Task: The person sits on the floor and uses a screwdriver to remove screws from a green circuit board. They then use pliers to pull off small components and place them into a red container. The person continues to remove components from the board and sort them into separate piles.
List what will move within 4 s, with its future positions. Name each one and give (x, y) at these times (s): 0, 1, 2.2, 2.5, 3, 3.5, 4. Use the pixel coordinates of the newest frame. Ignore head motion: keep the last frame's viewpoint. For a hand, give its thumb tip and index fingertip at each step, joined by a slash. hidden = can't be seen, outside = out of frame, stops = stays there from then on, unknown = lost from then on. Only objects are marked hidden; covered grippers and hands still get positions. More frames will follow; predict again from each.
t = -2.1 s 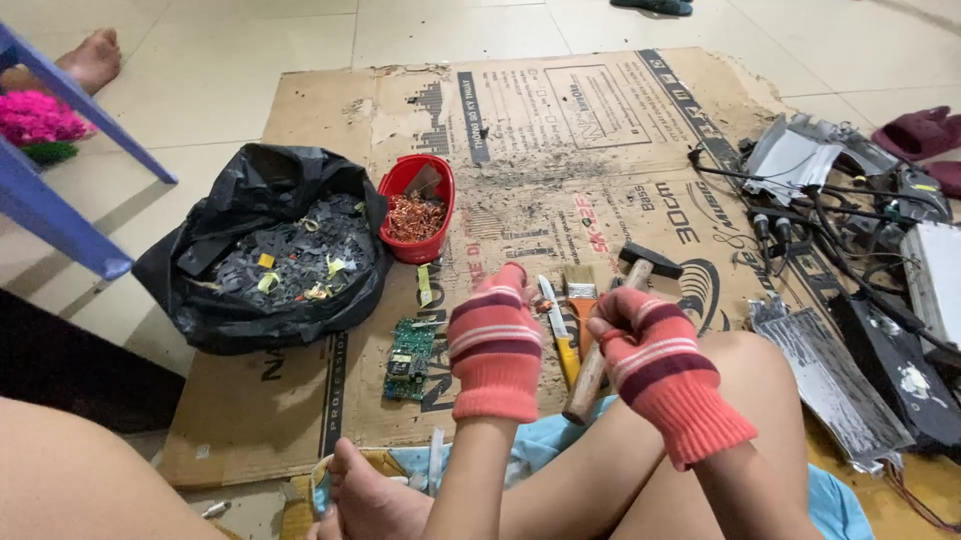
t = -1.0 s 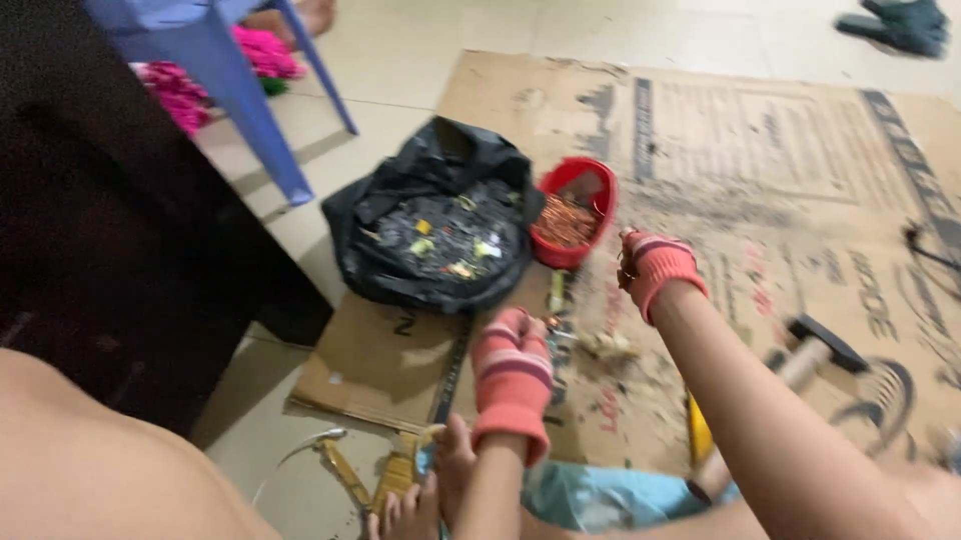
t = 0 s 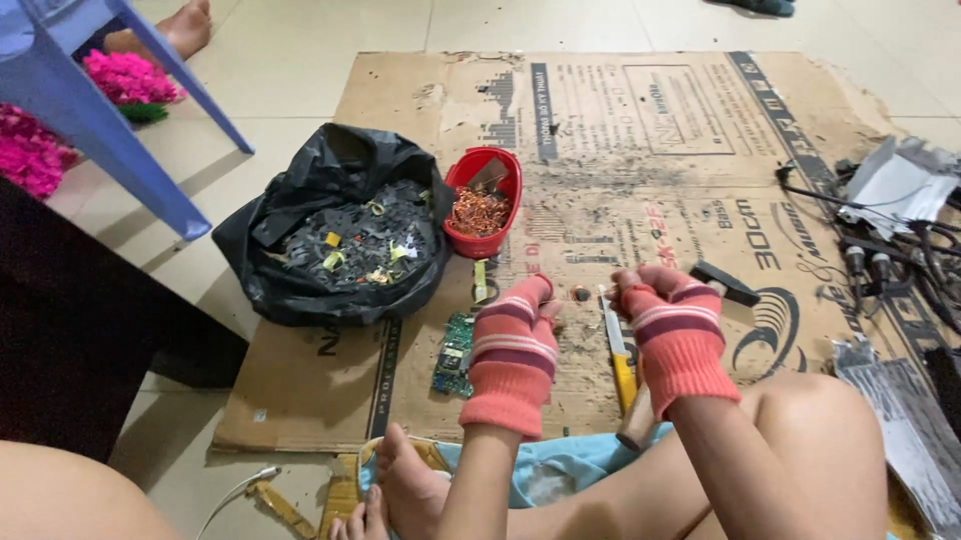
small copper-wound coil: (578, 294) (611, 306) (600, 292) (598, 294) (577, 295) (555, 297) hidden
left hand: (557, 302)/(558, 300) (618, 322)/(622, 305) (597, 283)/(602, 271) (626, 300)/(598, 287) (609, 336)/(612, 314) (564, 304)/(565, 291) (503, 316)/(501, 307)
right hand: (624, 272)/(623, 274) (669, 255)/(666, 252) (688, 251)/(681, 246) (706, 250)/(698, 248) (680, 251)/(682, 234) (665, 272)/(670, 240) (626, 315)/(636, 291)

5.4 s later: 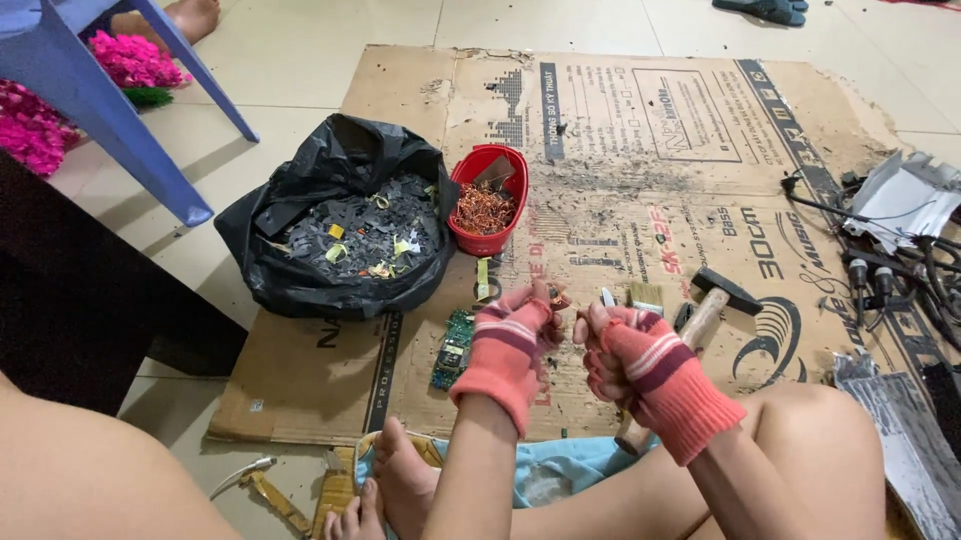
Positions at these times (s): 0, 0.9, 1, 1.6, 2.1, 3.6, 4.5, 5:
small copper-wound coil: (559, 300) (564, 321) (584, 320) (587, 323) hidden (613, 322) (607, 335) (603, 341)
left hand: (547, 276)/(539, 285) (566, 301)/(565, 299) (579, 300)/(581, 293) (589, 313)/(590, 321) (612, 356)/(610, 344) (610, 315)/(615, 339) (616, 340)/(614, 333) (600, 313)/(597, 315)
right hand: (589, 304)/(584, 329) (603, 348)/(617, 350) (621, 330)/(628, 350) (646, 311)/(636, 344) (692, 277)/(677, 308) (631, 303)/(615, 292) (644, 270)/(631, 266) (644, 258)/(629, 262)

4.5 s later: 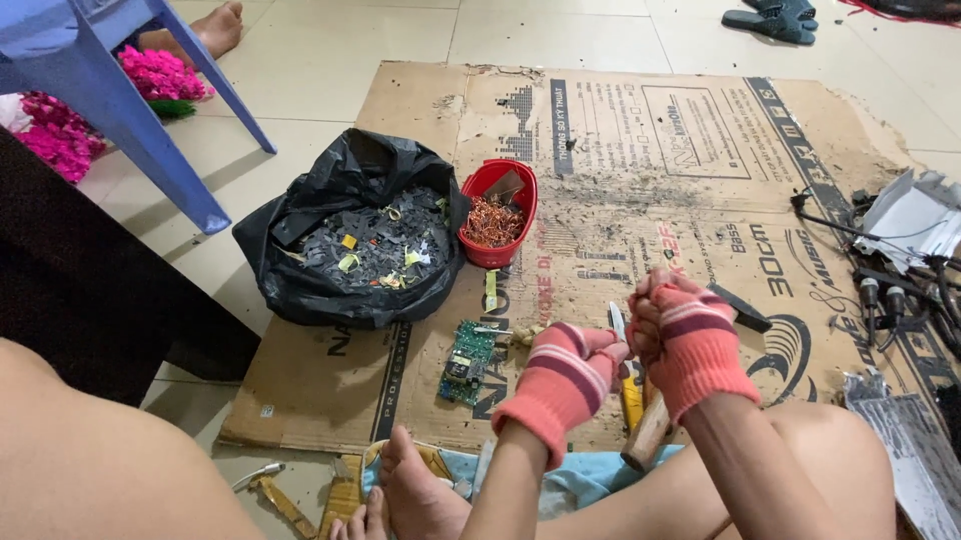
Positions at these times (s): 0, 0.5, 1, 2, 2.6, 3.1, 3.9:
small copper-wound coil: (614, 347) (611, 353) (594, 340) (625, 320) (565, 309) (554, 319) (587, 327)
left hand: (623, 352)/(622, 345) (607, 325)/(605, 327) (583, 318)/(576, 318) (625, 342)/(632, 334) (554, 294)/(550, 298) (542, 298)/(552, 305) (582, 310)/(589, 300)
right hand: (652, 283)/(639, 278) (652, 271)/(637, 275) (644, 283)/(626, 297) (743, 225)/(741, 237) (668, 256)/(660, 252) (656, 291)/(656, 297) (599, 333)/(605, 336)

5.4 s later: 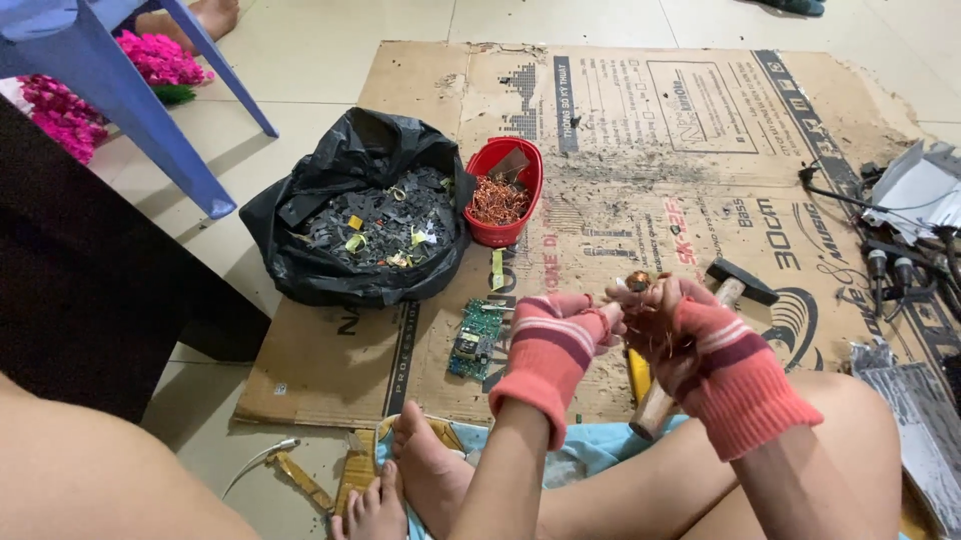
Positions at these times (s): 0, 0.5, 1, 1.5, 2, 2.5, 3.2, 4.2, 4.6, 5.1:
small copper-wound coil: (638, 280) (640, 286) (632, 289) (630, 289) (629, 289) (604, 279) (628, 281) (622, 285) (627, 285) (635, 285)
long tangled copper wire strand: (670, 342) (680, 347) (676, 353) (669, 325) (662, 292) (661, 299) (661, 307) stops
left hand: (611, 311)/(611, 313) (633, 299)/(639, 288) (635, 293)/(636, 281) (611, 287)/(599, 284) (621, 290)/(616, 281) (607, 278)/(612, 269) (636, 292)/(635, 267) (624, 300)/(620, 280) (640, 293)/(624, 271) (635, 298)/(632, 276)
right hand: (659, 323)/(664, 300) (668, 289)/(664, 288) (659, 278)/(652, 304) (698, 279)/(690, 255) (652, 304)/(653, 293) (662, 319)/(671, 321) (681, 279)/(676, 273) (643, 319)/(653, 316) (669, 298)/(656, 297) (656, 305)/(662, 297)

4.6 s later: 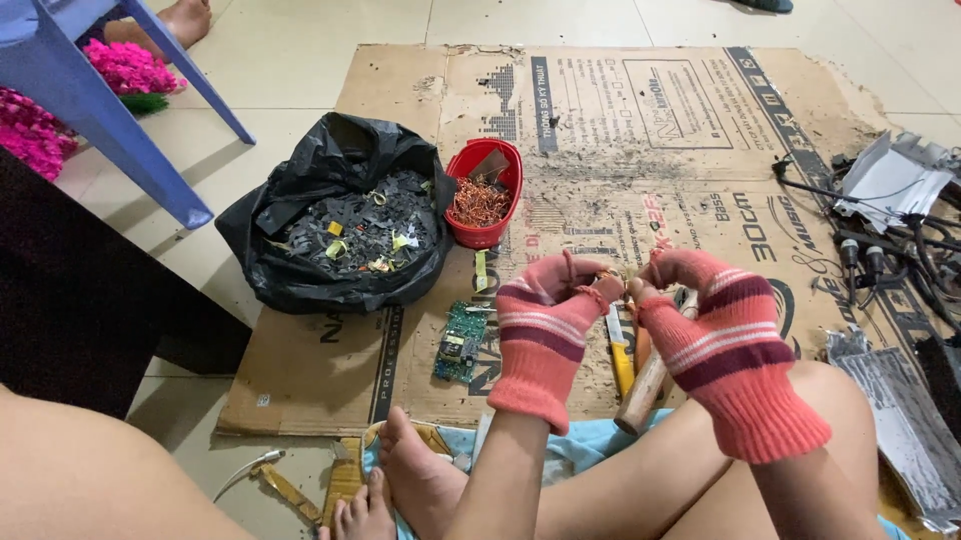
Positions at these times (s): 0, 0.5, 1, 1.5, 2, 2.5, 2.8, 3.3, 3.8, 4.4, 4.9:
small copper-wound coil: (608, 280) (615, 281) (611, 285) (576, 289) (595, 286) (613, 285) (587, 280) (573, 292) (601, 277) (610, 268) (596, 269)
long tangled copper wire strand: (635, 305) (635, 304) (630, 302) (626, 300) (622, 298) (634, 280) (656, 268) hidden hidden hidden (626, 265)
left hand: (621, 289)/(606, 267) (615, 294)/(612, 272) (612, 303)/(617, 271) (567, 307)/(579, 269) (597, 295)/(596, 271) (611, 294)/(618, 272) (592, 289)/(592, 270) (572, 307)/(578, 284) (593, 285)/(593, 271) (617, 276)/(605, 263) (598, 270)/(589, 262)
right hand: (648, 293)/(636, 292) (636, 300)/(642, 292) (687, 267)/(684, 257) (728, 274)/(733, 263) (589, 314)/(608, 278) (640, 279)/(641, 279) (684, 261)/(676, 259) (625, 311)/(642, 220) (622, 289)/(614, 295) (625, 271)/(620, 255) (644, 250)/(647, 244)

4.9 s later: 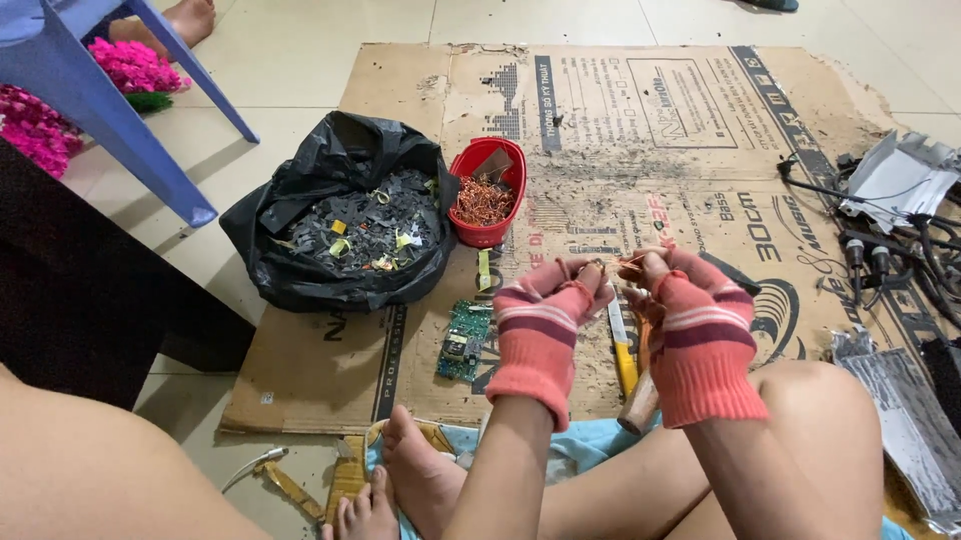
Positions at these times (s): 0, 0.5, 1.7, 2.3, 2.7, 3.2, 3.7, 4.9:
small copper-wound coil: (599, 270) hidden (467, 300) (539, 294) (579, 300) (560, 293) (568, 293) hidden
long tangled copper wire strand: (629, 266) (698, 274) (501, 163) hidden hidden hidden hidden hidden
left hand: (601, 270)/(592, 263) (582, 303)/(579, 286) (459, 298)/(456, 298) (538, 299)/(538, 287) (577, 297)/(581, 286) (556, 292)/(549, 289) (559, 293)/(558, 291) (545, 320)/(553, 318)
right hand: (648, 251)/(650, 245) (733, 247)/(750, 227) (527, 148)/(512, 135) (545, 304)/(539, 285) (612, 293)/(609, 289) (584, 300)/(590, 295) (583, 297)/(590, 298) (679, 283)/(666, 270)

